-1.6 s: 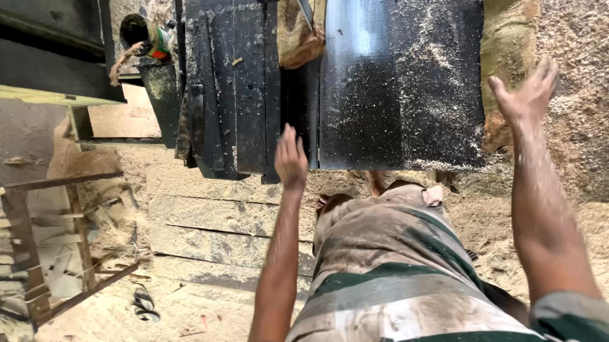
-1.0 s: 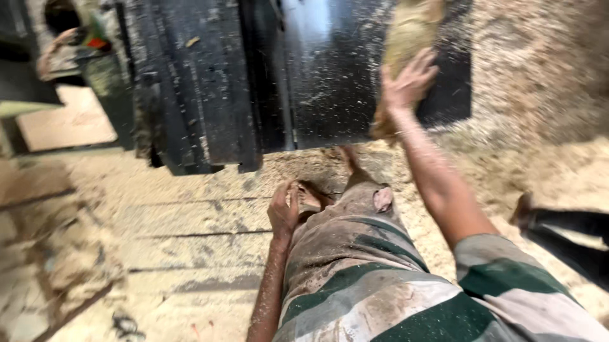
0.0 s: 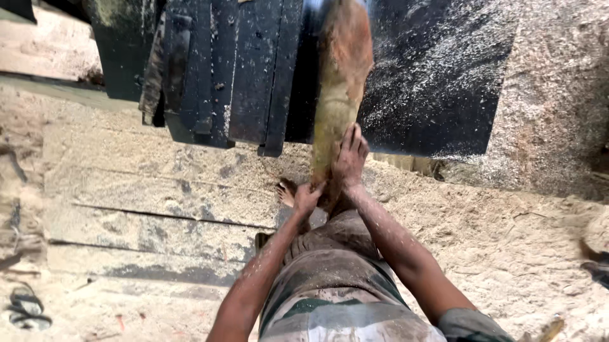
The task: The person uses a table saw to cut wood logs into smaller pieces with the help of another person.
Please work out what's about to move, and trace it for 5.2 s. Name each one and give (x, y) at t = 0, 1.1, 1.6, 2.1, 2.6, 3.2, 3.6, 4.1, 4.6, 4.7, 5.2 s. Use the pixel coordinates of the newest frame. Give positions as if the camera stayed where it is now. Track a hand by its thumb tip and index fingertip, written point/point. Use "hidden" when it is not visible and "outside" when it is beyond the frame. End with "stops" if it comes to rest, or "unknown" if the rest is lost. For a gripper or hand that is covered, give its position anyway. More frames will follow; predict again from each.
pale greenish log slab with reddish end: (339, 100) (344, 6) outside outside (384, 89) (336, 52) (341, 30) (342, 23) (342, 23) (342, 23) hidden
long black spacer bar: (283, 71) (283, 71) (303, 58) (309, 53) (309, 53) (309, 53) (309, 53) (309, 53) (308, 59) (308, 55) (305, 84)
left hand: (325, 185)/(320, 190) (276, 214)/(276, 220) (265, 145)/(289, 142) (284, 192)/(293, 199) (320, 189)/(318, 188) (316, 139)/(319, 140) (289, 206)/(294, 211) (280, 189)/(285, 190) (283, 132)/(289, 140) (284, 129)/(288, 134) (297, 156)/(290, 152)
right hand: (334, 144)/(352, 125) (372, 5)/outside (323, 113)/(335, 93) (340, 99)/(340, 79) (360, 111)/(400, 96) (326, 58)/(355, 33) (321, 81)/(351, 59) (340, 115)/(365, 85) (357, 149)/(376, 124) stops

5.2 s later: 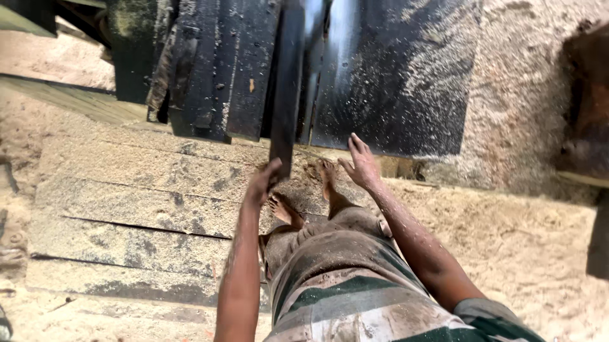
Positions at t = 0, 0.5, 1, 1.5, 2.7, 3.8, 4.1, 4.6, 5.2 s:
long black spacer bar: (287, 90) (272, 189) (267, 187) (261, 181) (182, 60) (290, 107) stops
thick knobby brown log: (585, 100) (585, 100) (585, 100) (585, 100) (585, 100) (585, 100) (585, 100) outside outside
left hand: (280, 162)/(274, 163) (275, 270)/(256, 267) (275, 268)/(256, 263) (270, 251)/(251, 247) (221, 143)/(193, 137) (272, 238)/(275, 242) (294, 241)/(289, 246) (333, 246)/(325, 249) (340, 221)/(329, 224)
right hand: (339, 159)/(353, 136) (276, 41)/(282, 30) (263, 63)/(254, 36) (284, 153)/(293, 159) (271, 99)/(293, 70) (437, 198)/(434, 194) (548, 184)/(545, 180) outside outside

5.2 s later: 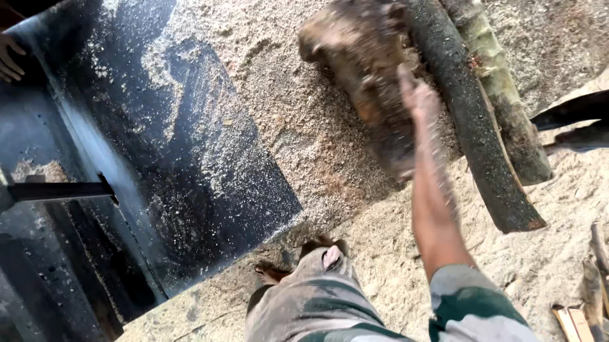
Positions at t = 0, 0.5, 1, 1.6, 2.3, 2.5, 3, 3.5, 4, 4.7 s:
thick knobby brown log: (371, 81) (285, 133) (242, 174) (254, 172) (228, 178) (223, 184) (206, 225) (202, 231) (191, 224) (206, 231)
left hand: (256, 306)/(256, 309) (246, 291)/(240, 289) (240, 276)/(242, 272) (275, 227)/(286, 225) (204, 240)/(223, 238) (187, 254)/(206, 252) (241, 292)/(225, 284) (223, 295)/(227, 297) (215, 284)/(213, 273) (213, 277)/(225, 263)
right hand: (403, 71)/(414, 87) (309, 167)/(320, 132) (293, 201)/(300, 177) (306, 185)/(306, 192) (261, 214)/(263, 219) (248, 231)/(253, 237) (273, 222)/(272, 235) (278, 235)/(285, 249) (261, 235)/(268, 241) (251, 277)/(275, 264)

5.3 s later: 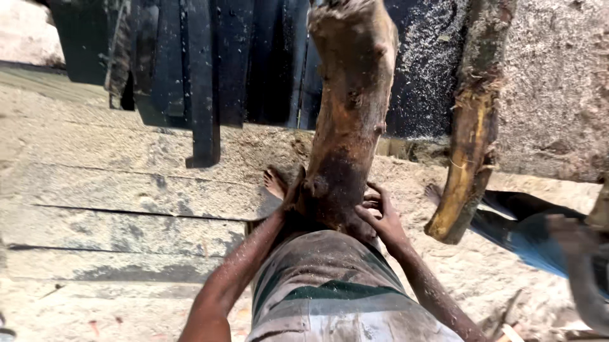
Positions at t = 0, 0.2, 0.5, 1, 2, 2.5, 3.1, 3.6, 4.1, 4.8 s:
thick knobby brown log: (352, 109) (357, 104) (347, 97) (332, 101) (336, 67) (339, 50) (342, 19) outside outside outside
left hand: (305, 165)/(319, 178) (305, 162)/(318, 170) (306, 159)/(311, 154) (298, 147)/(313, 146) (307, 111)/(303, 124) (308, 97)/(300, 113) (309, 57)/(307, 83) (331, 76)/(324, 98) (362, 63)/(350, 66) (353, 68)/(332, 65)
right hand: (356, 207)/(371, 182) (353, 195)/(367, 172) (346, 179)/(372, 160) (356, 155)/(355, 147) (366, 111)/(358, 115) (367, 95)/(364, 99) (377, 53)/(369, 56) (358, 88)/(382, 60) (364, 84)/(375, 46) outside

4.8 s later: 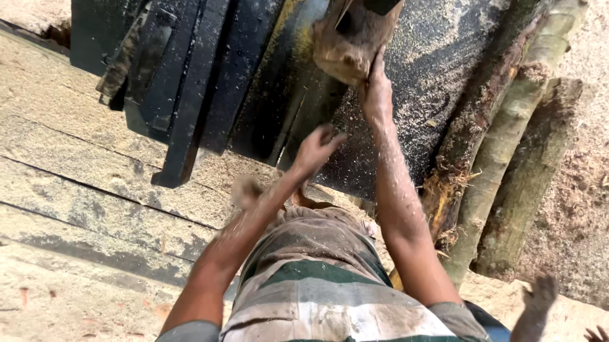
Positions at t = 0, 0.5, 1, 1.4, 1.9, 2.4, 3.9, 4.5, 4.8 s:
thick knobby brown log: (354, 33) outside outside outside (421, 214) (305, 248) (363, 147) (336, 148) (307, 115)
left hand: (341, 139)/(324, 127) (250, 216)/(242, 212) (237, 231)/(231, 227) (281, 219)/(275, 208) (370, 236)/(326, 189) (273, 254)/(272, 260) (295, 181)/(277, 167) (274, 166)/(270, 146) (252, 153)/(265, 138)
right hand: (364, 76)/(388, 48) (404, 11)/(422, 1) (396, 159)/(400, 152) (402, 192)/(403, 183) (397, 189)/(377, 176) (312, 261)/(335, 251) (333, 163)/(344, 160) (323, 147)/(355, 146) (318, 135)/(351, 134)

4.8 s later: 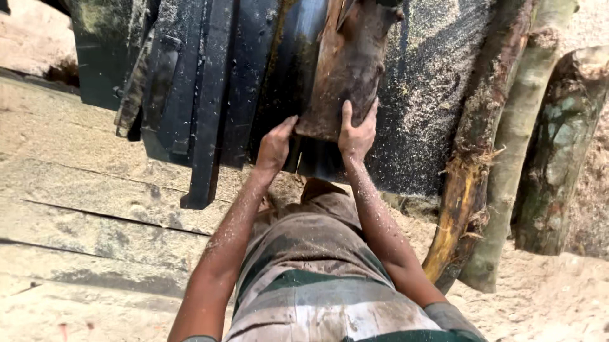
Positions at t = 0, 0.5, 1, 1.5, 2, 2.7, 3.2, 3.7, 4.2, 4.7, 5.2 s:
long black spacer bar: (213, 100) (213, 100) (213, 100) (217, 75) (257, 154) (266, 66) stops
thick knobby brown log: (348, 62) (348, 6) outside (390, 16) (424, 57) (424, 57) (415, 87) (282, 146) (255, 94) (249, 66) (303, 77)
left hand: (282, 137)/(293, 120) (303, 66)/(308, 47) (273, 134)/(254, 118) (229, 171)/(210, 172) (253, 224)/(235, 221) (263, 199)/(243, 189) (269, 205)/(257, 193) (257, 207)/(266, 186) (253, 169)/(258, 149) (249, 148)/(253, 122) (270, 150)/(262, 125)
right hand: (347, 108)/(379, 103) (368, 32)/(401, 33) outside (304, 196)/(294, 172) (253, 174)/(265, 151) (372, 84)/(436, 61) (374, 76)/(436, 64) (284, 131)/(338, 123) (280, 93)/(331, 88) (277, 66)/(331, 64) (308, 135)/(324, 124)

